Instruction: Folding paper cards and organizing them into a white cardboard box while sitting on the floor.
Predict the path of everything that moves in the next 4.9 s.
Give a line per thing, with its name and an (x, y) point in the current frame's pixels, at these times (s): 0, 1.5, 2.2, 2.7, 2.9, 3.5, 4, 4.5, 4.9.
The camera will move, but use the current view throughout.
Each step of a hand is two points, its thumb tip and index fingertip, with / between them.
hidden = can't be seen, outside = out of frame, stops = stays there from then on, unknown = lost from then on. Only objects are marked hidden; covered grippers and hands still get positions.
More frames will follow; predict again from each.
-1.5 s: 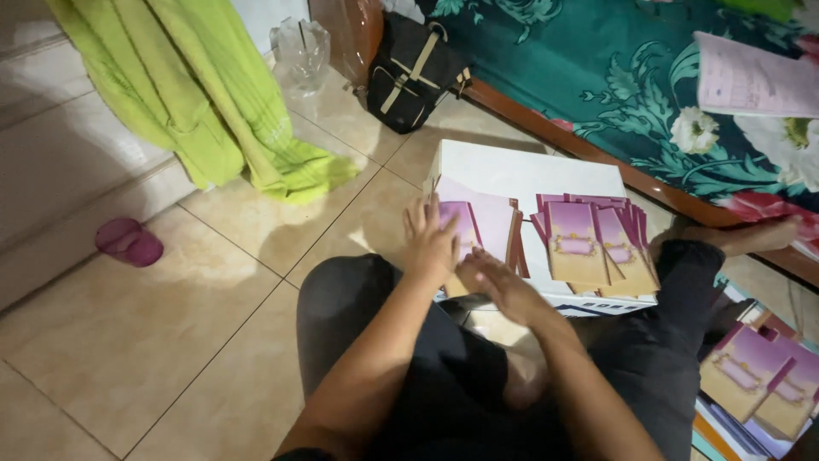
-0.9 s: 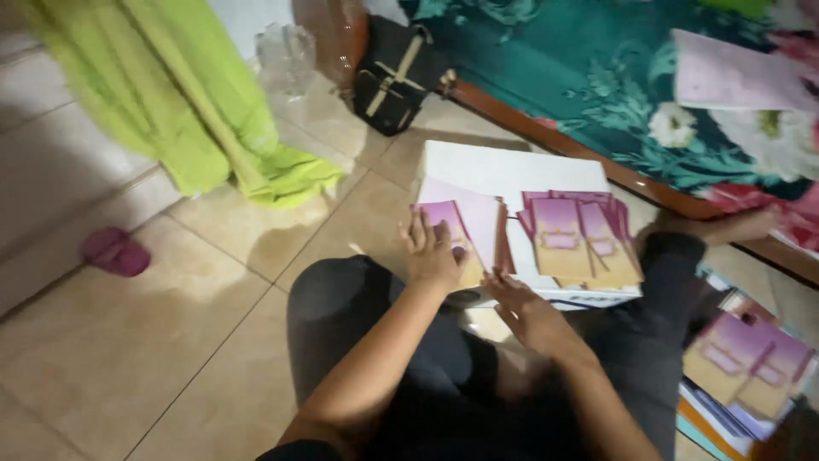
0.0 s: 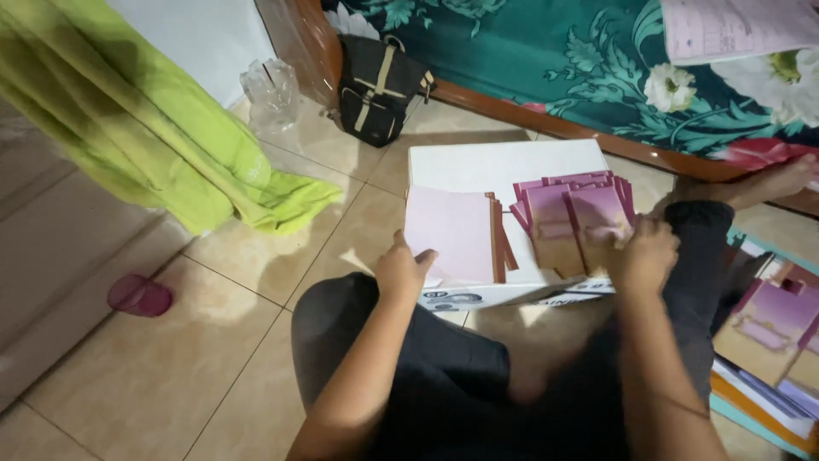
purple and gold paper card: (453, 236) (437, 243) (455, 257) (576, 227) (599, 231) (543, 237) stops
purple and gold paper card: hidden hidden hidden (453, 236) (453, 236) (453, 236) (454, 230) (436, 245) (439, 244)
left hand: (436, 254)/(401, 232) (443, 255)/(445, 243) (470, 313)/(464, 264) (538, 292)/(534, 244) (458, 244)/(429, 231) (432, 250)/(405, 228) (424, 248)/(411, 236) (423, 250)/(418, 221) (443, 256)/(448, 235)
right hand: (607, 238)/(628, 223) (466, 273)/(468, 252) (522, 289)/(526, 261) (584, 251)/(584, 247) (618, 239)/(630, 231) (483, 271)/(507, 248) (495, 257)/(512, 235) (449, 306)/(455, 264) (452, 242)/(454, 216)

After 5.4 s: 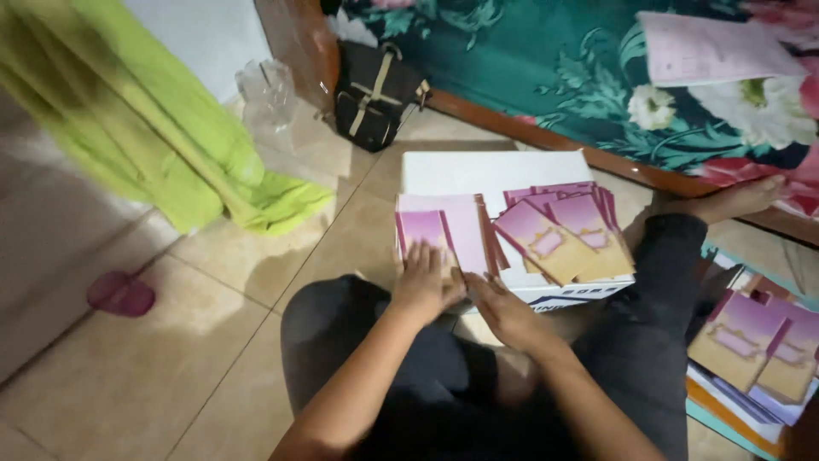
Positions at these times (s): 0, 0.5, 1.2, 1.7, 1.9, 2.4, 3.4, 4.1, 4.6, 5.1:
purple and gold paper card: (426, 248) (519, 233) (579, 235) (579, 235) (579, 235) (579, 235) (579, 235) hidden hidden hidden
purple and gold paper card: hidden (446, 238) (446, 238) (446, 237) (453, 236) (426, 249) (432, 243) (572, 233) stops
left hand: (448, 289)/(431, 251) (499, 294)/(492, 244) (425, 252)/(392, 229) (418, 244)/(414, 239) (422, 244)/(414, 244) (412, 254)/(413, 239) (455, 274)/(442, 242) (622, 282)/(590, 231) (423, 240)/(394, 221) (417, 250)/(401, 239)
right hand: (476, 303)/(463, 281) (541, 260)/(542, 241) (469, 270)/(485, 246) (474, 272)/(496, 243) (485, 258)/(503, 235) (449, 290)/(445, 277) (480, 297)/(471, 277) (761, 302)/(742, 288) (525, 275)/(525, 248) (459, 280)/(466, 262)

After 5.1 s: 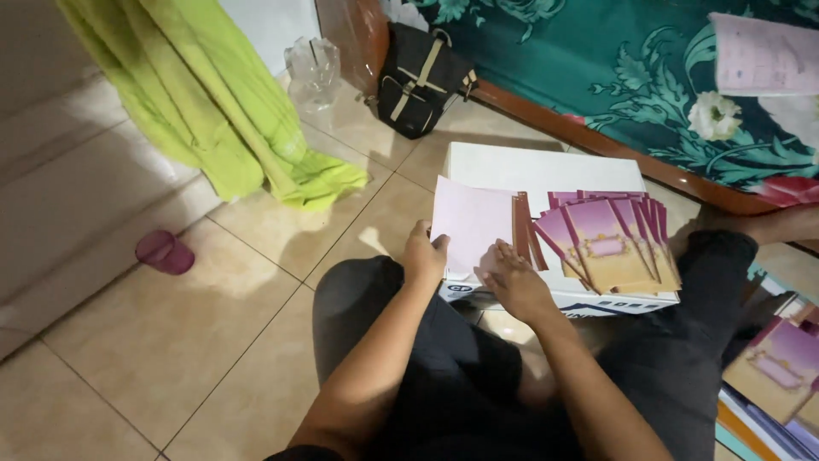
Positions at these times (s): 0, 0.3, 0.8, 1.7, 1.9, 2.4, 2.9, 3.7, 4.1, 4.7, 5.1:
purple and gold paper card: (473, 228) (471, 230) (475, 230) (465, 237) (464, 240) (458, 242) (482, 254) (622, 243) stops
purple and gold paper card: hidden hidden hidden hidden hidden hidden hidden (482, 225) (492, 229) (480, 228) (491, 244)
left hand: (447, 241)/(431, 228) (434, 237)/(429, 236) (436, 230)/(433, 228) (449, 244)/(449, 233) (457, 249)/(462, 219) (458, 260)/(457, 230) (496, 291)/(511, 248) (479, 228)/(457, 204) (462, 243)/(450, 223) (440, 232)/(439, 239) (459, 254)/(449, 224)
right hand: (486, 276)/(494, 259) (497, 273)/(511, 252) (520, 264)/(536, 241) (474, 275)/(469, 258) (474, 284)/(472, 257) (470, 257)/(479, 227) (621, 280)/(623, 251) (602, 252)/(613, 240) (492, 279)/(504, 257) (518, 260)/(538, 240) (526, 253)/(541, 229)

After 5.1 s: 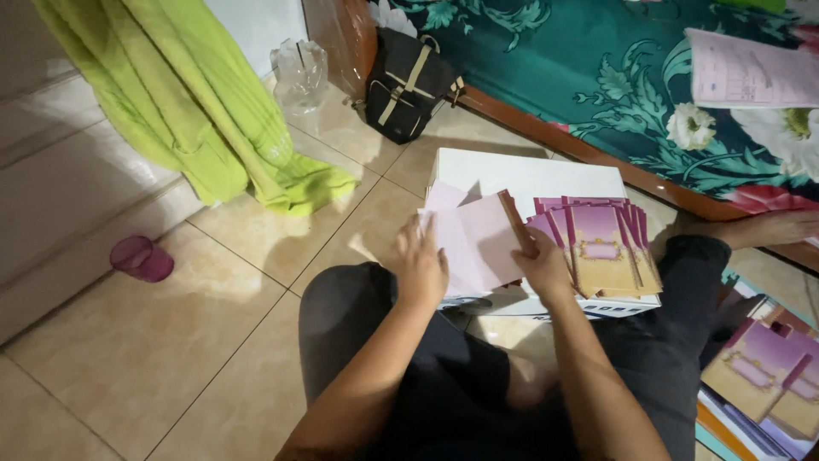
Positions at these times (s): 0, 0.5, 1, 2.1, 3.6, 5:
purple and gold paper card: (476, 245) (447, 248) (447, 248) (645, 248) (634, 247) hidden
purple and gold paper card: hidden hidden hidden (478, 225) (452, 238) (625, 238)
left hand: (445, 255)/(434, 225) (436, 235)/(430, 216) (451, 255)/(450, 232) (471, 241)/(438, 204) (453, 242)/(450, 218) (655, 281)/(635, 234)
right hand: (511, 253)/(526, 229) (462, 289)/(463, 267) (462, 278)/(465, 242) (645, 256)/(673, 245) (470, 264)/(468, 247) (788, 318)/(776, 299)

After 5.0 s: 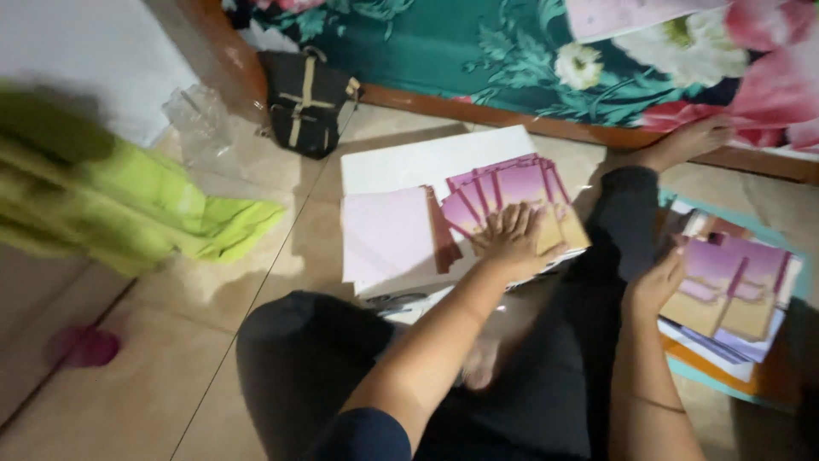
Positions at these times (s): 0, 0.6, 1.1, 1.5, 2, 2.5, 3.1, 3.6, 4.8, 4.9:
purple and gold paper card: (389, 234) (389, 234) (392, 237) (368, 252) (379, 244) (367, 246) (507, 197) (506, 209) stops
purple and gold paper card: hidden hidden hidden hidden hidden hidden (397, 236) (397, 236) (391, 231) (379, 237)
left hand: (559, 246)/(535, 204) (364, 259)/(350, 248) (355, 266)/(339, 244) (347, 260)/(345, 242) (369, 266)/(372, 239) (413, 289)/(411, 252) (514, 232)/(522, 199) (396, 244)/(376, 217) (381, 267)/(379, 256) (374, 264)/(369, 255)
right hand: (676, 250)/(666, 234) (408, 272)/(425, 253) (439, 245)/(447, 226) (375, 294)/(380, 276) (380, 231)/(385, 203) (472, 283)/(466, 249) (685, 261)/(667, 240) (487, 266)/(496, 240) (412, 268)/(422, 239) (391, 288)/(395, 253)

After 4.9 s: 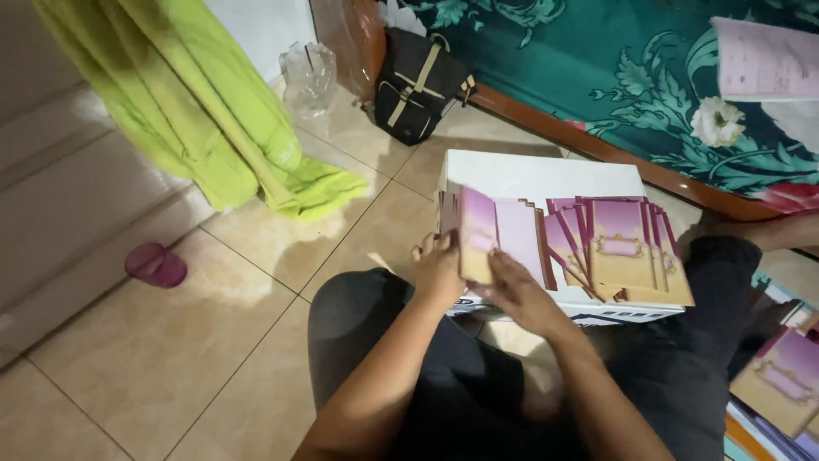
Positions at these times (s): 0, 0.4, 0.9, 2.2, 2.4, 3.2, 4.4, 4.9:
purple and gold paper card: (477, 237) (464, 240) (466, 243) (622, 246) stops
purple and gold paper card: hidden hidden hidden (486, 241) (486, 241) (473, 244) (452, 246) (476, 237)
left hand: (465, 261)/(460, 252) (466, 258)/(468, 237) (468, 261)/(472, 235) (448, 242)/(427, 220) (458, 248)/(441, 226) (454, 255)/(444, 219) (458, 251)/(448, 224) (451, 236)/(447, 227)
right hand: (485, 291)/(492, 257) (479, 262)/(483, 235) (501, 319)/(497, 292) (528, 271)/(546, 242) (511, 268)/(531, 247) (524, 258)/(533, 245) (471, 288)/(471, 254) (488, 265)/(510, 237)

